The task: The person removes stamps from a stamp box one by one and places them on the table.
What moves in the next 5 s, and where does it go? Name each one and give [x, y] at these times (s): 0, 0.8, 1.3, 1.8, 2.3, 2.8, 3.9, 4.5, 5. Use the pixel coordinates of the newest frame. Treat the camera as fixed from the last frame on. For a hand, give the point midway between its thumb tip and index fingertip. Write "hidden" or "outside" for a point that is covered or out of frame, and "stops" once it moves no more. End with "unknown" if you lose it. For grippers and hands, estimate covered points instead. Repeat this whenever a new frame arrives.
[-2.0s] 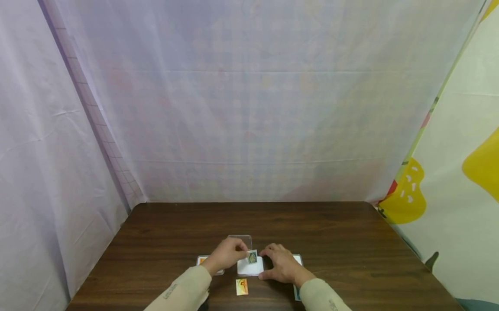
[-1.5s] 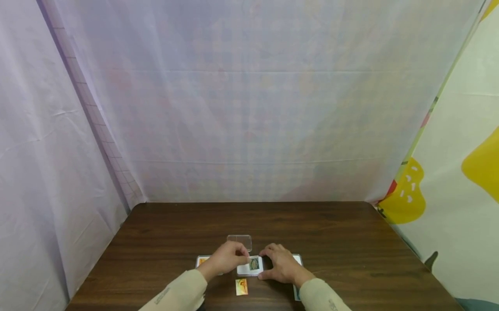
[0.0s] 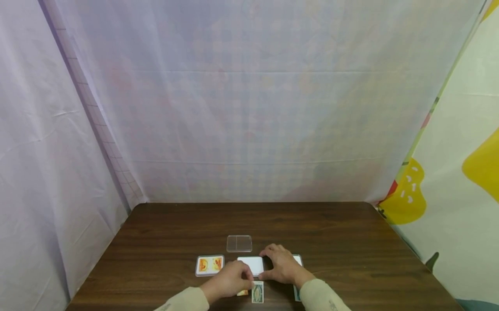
left hand: [260, 281] [259, 277] [256, 267] [251, 256] [247, 247] [241, 240] stops

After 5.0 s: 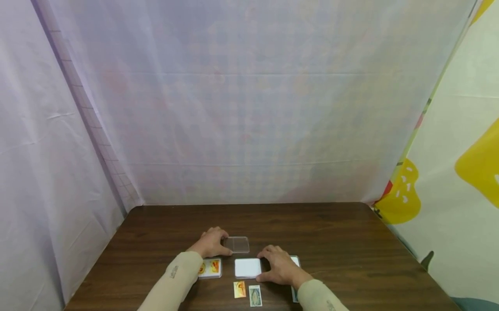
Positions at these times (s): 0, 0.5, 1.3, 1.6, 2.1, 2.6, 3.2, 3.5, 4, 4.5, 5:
clear plastic box lid: [236, 244] [238, 241] [242, 241] [243, 244] [246, 253] [246, 260] [247, 267] stops
left hand: [238, 243] [238, 240] [242, 240] [244, 243] [247, 250] [247, 257] [247, 265] stops
right hand: [263, 264] [264, 265] [265, 250] [265, 244] [262, 248] [261, 256] [262, 263] stops

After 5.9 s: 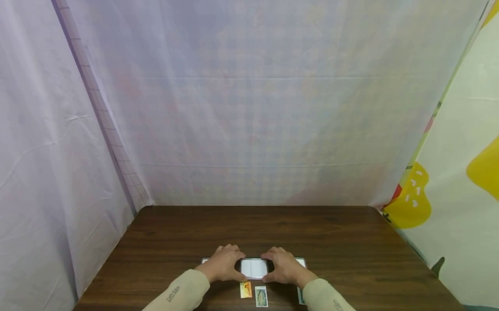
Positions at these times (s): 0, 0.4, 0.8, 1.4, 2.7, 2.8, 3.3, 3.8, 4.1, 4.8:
clear plastic box lid: [254, 268] [254, 268] [264, 263] stops
left hand: [254, 266] [254, 264] [252, 262] [245, 258] [215, 264] stops
right hand: [269, 266] [269, 265] [267, 262] [263, 260] [242, 262] [240, 262] [233, 263] [229, 264] stops

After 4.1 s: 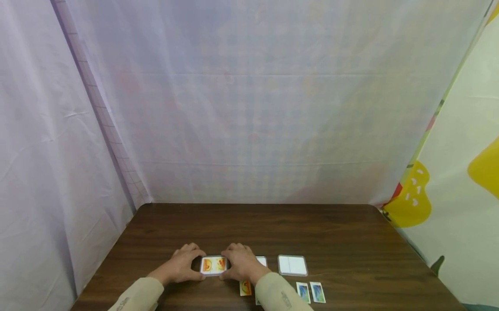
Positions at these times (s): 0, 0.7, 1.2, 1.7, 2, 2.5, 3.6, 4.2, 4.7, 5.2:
clear plastic box lid: [214, 264] [214, 264] [214, 264] [214, 264] [215, 264] [214, 264] [214, 265] [214, 264] [221, 260] [234, 252]
right hand: [228, 262] [227, 261] [227, 261] [228, 260] [228, 260] [228, 261] [228, 261] [229, 261] [236, 256] [248, 249]

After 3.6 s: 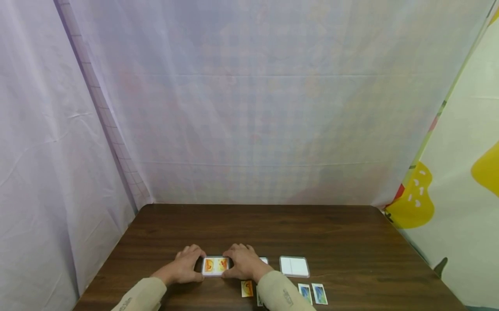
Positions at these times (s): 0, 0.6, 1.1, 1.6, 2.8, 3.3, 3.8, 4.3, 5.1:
clear plastic box lid: [216, 265] [216, 264] [223, 260] [236, 252] [260, 244] [261, 246] stops
right hand: [230, 262] [230, 262] [237, 257] [250, 250] [274, 242] [274, 241] [274, 240] [264, 239] [247, 245]

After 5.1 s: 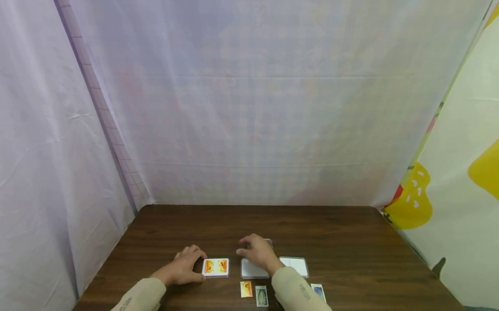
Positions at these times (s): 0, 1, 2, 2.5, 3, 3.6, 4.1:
orange and yellow postage stamp: [223, 266] [223, 266] [224, 264] [225, 263] [226, 259] stops
right hand: [246, 245] [234, 255] [236, 257] [236, 254] [237, 250] stops

